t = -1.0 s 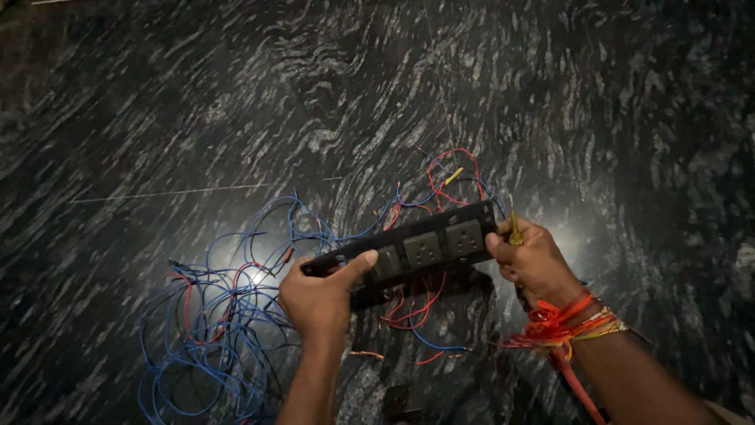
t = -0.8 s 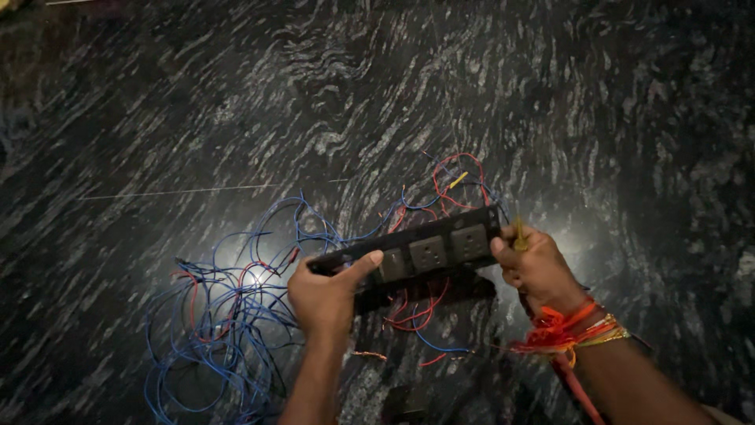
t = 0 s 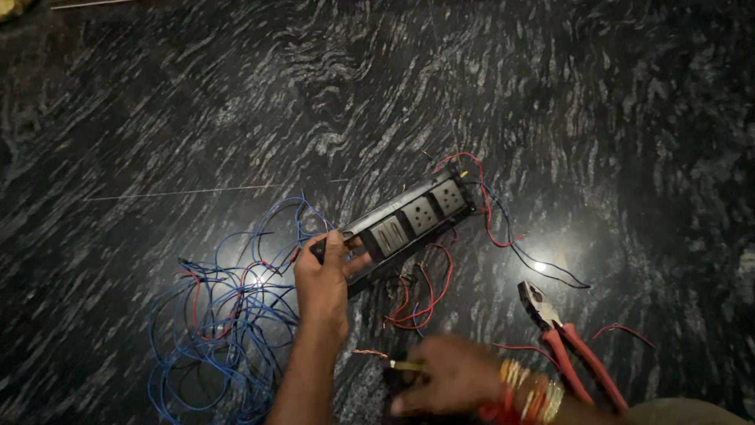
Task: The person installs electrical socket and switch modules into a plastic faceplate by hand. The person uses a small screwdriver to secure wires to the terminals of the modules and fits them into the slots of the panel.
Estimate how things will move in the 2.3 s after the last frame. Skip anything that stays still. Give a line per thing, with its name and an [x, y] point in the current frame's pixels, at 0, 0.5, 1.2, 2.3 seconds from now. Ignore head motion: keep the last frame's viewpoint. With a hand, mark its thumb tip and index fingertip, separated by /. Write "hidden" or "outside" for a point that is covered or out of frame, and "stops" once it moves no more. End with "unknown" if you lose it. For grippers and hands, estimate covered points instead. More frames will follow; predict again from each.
black switchboard faceplate with sockets: [399, 229] [407, 240] [431, 237] [452, 230]
small yellow screwdriver: [410, 367] [411, 360] [467, 262] [456, 282]
grey and black socket module: [398, 401] [400, 377] [425, 250] [421, 260]
left hand: [333, 232]/[341, 233] [344, 240]/[355, 242] [369, 240]/[377, 243] [375, 247]/[397, 237]
right hand: [408, 409]/[414, 394] [423, 394]/[426, 378] [438, 264]/[429, 252] [404, 295]/[428, 268]

